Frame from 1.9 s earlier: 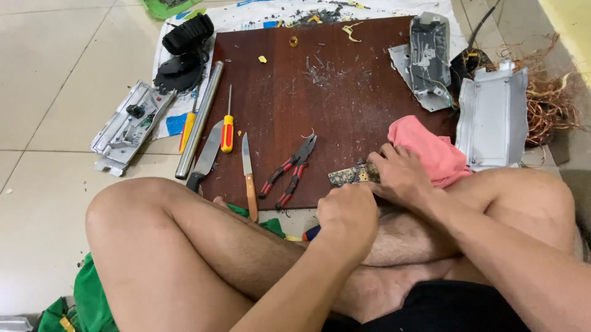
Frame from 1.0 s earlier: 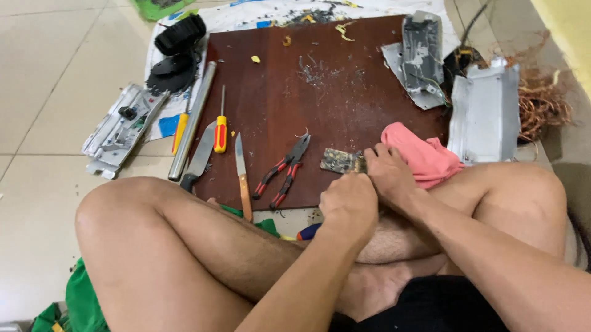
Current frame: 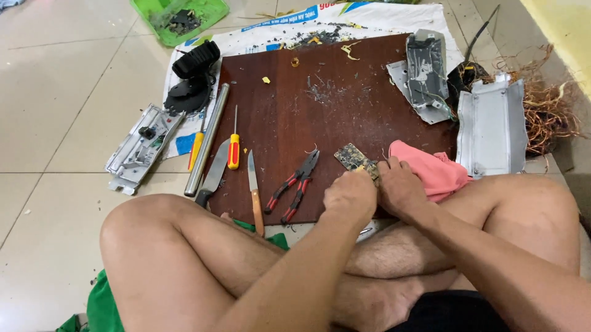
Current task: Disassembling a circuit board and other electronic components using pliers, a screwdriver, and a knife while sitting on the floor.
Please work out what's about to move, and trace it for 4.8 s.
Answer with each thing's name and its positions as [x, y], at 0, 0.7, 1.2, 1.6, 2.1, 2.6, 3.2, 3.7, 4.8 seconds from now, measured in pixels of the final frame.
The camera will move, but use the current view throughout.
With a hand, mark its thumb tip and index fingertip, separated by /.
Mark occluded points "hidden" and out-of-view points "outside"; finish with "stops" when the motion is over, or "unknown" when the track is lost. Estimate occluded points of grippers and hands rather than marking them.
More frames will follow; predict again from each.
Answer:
worn yellow and black circuit board: [363, 164] [340, 164] [354, 182] [347, 182] [342, 179] [336, 168] [352, 155] [345, 164] [345, 169]
red and black pliers: [299, 180] [299, 180] [299, 180] [288, 174] [284, 179] [289, 177] [320, 196] [316, 203] [308, 207]
blue-handled long screwdriver: hidden hidden [274, 154] [252, 162] stops
left hand: [359, 190]/[359, 197] [373, 177]/[364, 183] [278, 183]/[272, 166] [295, 199]/[273, 183] [282, 200]/[278, 193] [292, 199]/[288, 190] [312, 213]/[309, 203] [308, 219]/[303, 211] [292, 212]/[293, 208]
right hand: [384, 187]/[384, 173] [370, 203]/[373, 182] [376, 189]/[367, 168] [353, 176]/[352, 197] [350, 189]/[364, 190] [334, 187]/[356, 179] [354, 190]/[360, 174] [354, 202]/[355, 182] [346, 200]/[346, 183]

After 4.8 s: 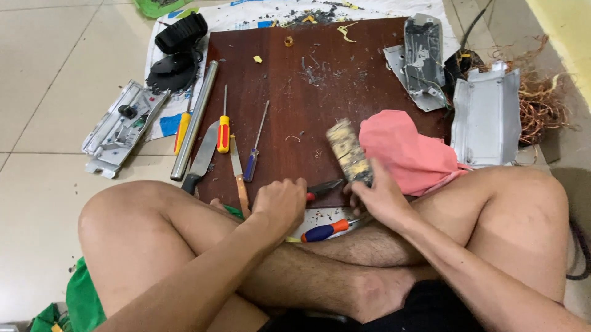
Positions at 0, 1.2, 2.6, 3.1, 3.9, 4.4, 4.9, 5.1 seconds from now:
worn yellow and black circuit board: [350, 155] [355, 155] [356, 154] [360, 157] [357, 164] [377, 153] [375, 148] [375, 148]
red and black pliers: [312, 194] [320, 184] [313, 162] stops
left hand: [293, 199]/[293, 194] [304, 181]/[301, 181] [347, 173]/[346, 172] [356, 177]/[350, 174] [353, 193]/[346, 197] [332, 169]/[332, 173] [329, 180]/[328, 188] [249, 169]/[231, 159]
right hand: [351, 187]/[350, 170] [357, 186]/[361, 162] [358, 172]/[363, 158] [359, 171]/[359, 161] [358, 179]/[356, 173] [378, 171]/[391, 158] [344, 192]/[341, 188] [364, 179]/[356, 180]

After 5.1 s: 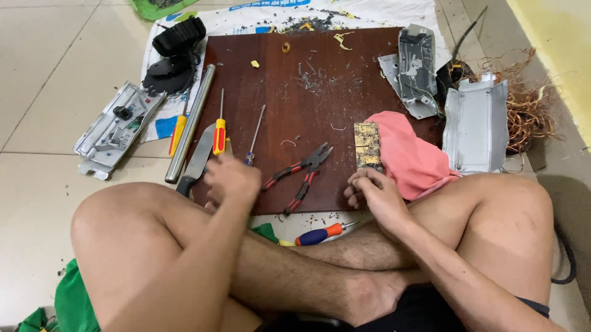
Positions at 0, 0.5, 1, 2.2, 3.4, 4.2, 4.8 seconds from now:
blue-handled long screwdriver: [252, 148] [252, 145] [278, 139] stops
small wooden-handled knife: [229, 148] [232, 148] [353, 178] [323, 159] [359, 182] stops
left hand: [243, 171]/[224, 161] [238, 165]/[236, 168] [352, 182]/[352, 172] [320, 165]/[324, 171] [351, 185]/[356, 177] [355, 184]/[357, 174] [358, 184]/[361, 174]
right hand: [356, 183]/[349, 183] [363, 174]/[356, 171] [366, 173]/[364, 171] [335, 190]/[332, 185] [368, 181]/[369, 175] [365, 178]/[365, 173] [367, 180]/[373, 172]

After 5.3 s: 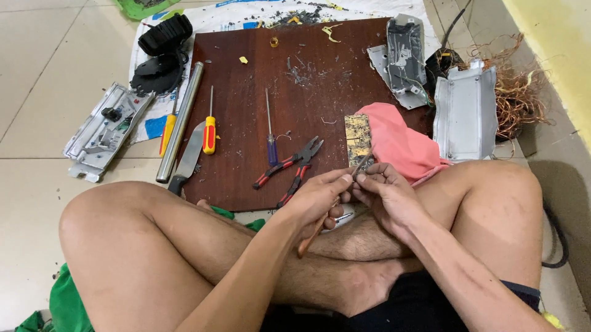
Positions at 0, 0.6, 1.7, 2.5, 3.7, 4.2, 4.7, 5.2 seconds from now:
worn yellow and black circuit board: [358, 144] [358, 144] [358, 144] [358, 144] [364, 148] [357, 159] [388, 153] [374, 147]
blue-handled long screwdriver: [271, 135] [271, 135] [271, 135] [271, 135] [271, 135] [271, 135] [283, 144] [274, 150]
small wooden-handled knife: [338, 197] [330, 205] [119, 155] [86, 159] [259, 161] [233, 152] [231, 173] [231, 173]
pink cloth: [402, 144] [402, 144] [402, 144] [402, 144] [402, 144] [402, 144] [428, 141] [417, 148]
gray metal housing with small electronic parts: [108, 130] [108, 130] [108, 130] [82, 139] [142, 144] stops
left hand: [347, 175]/[351, 169] [340, 174]/[345, 170] [114, 143]/[110, 139] [127, 175]/[130, 179] [262, 182]/[255, 168] [263, 173]/[251, 159] [304, 198]/[289, 180] [276, 175]/[268, 167]
right hand: [358, 176]/[369, 168] [354, 179]/[365, 171] [337, 201]/[340, 202] [334, 204]/[337, 211] [355, 181]/[377, 166] [358, 194]/[372, 174] [369, 160]/[399, 151] [352, 199]/[347, 181]

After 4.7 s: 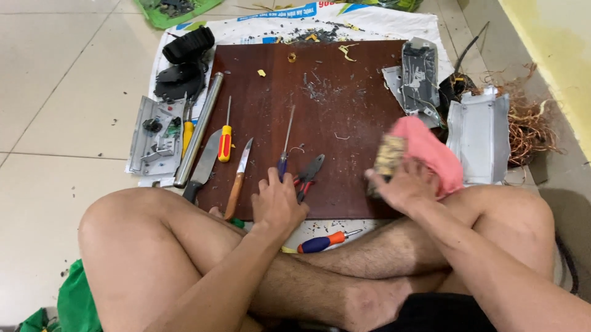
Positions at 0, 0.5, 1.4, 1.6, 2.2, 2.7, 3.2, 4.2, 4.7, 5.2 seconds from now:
worn yellow and black circuit board: [387, 163] [373, 157] [374, 150] [372, 144] [334, 176] [342, 181] [333, 198] [327, 190] [329, 189] [331, 184]
blue-handled long screwdriver: [284, 151] [274, 156] [324, 196] [313, 193] [313, 207] [319, 214] [321, 211] [323, 207] [327, 210] [327, 200]
pink cloth: [427, 154] [414, 162] stops
left hand: [302, 205]/[287, 186] [274, 180]/[266, 172] [328, 212]/[321, 214] [319, 205]/[312, 207] [308, 239]/[306, 219] [313, 240]/[311, 230] [313, 241]/[313, 233] [323, 235]/[320, 234] [323, 240]/[320, 223] [317, 208]/[326, 206]
right hand: [368, 170]/[397, 162] [349, 208]/[345, 189] [379, 178]/[405, 166] [363, 163]/[377, 162] [337, 208]/[340, 165] [328, 212]/[350, 182] [329, 213]/[347, 187] [345, 206]/[341, 183] [350, 208]/[343, 185] [348, 208]/[347, 192]

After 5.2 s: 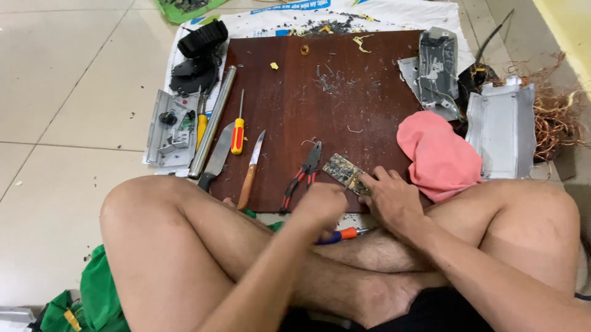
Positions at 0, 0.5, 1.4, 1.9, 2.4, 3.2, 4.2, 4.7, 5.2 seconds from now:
worn yellow and black circuit board: [350, 176] [351, 173] [352, 177] [354, 176] [355, 174] [368, 148] [360, 178] stops
blue-handled long screwdriver: [347, 187] [335, 194] [288, 172] stops
small wooden-handled knife: [252, 166] [252, 166] [303, 169] [334, 171] [341, 176] [349, 176] [311, 191] [317, 191] [321, 195]
left hand: [336, 197]/[345, 196] [329, 196]/[328, 194] [255, 158]/[251, 152] [328, 191]/[325, 189] [330, 189]/[331, 187] [346, 181]/[346, 189] [326, 194]/[327, 192] [331, 187]/[337, 194] [333, 197]/[337, 204]
right hand: [367, 200]/[367, 184] [369, 196]/[368, 181] [357, 198]/[365, 174] [361, 197]/[369, 176] [364, 196]/[370, 178] [394, 169]/[382, 149] [365, 180]/[366, 177] stops

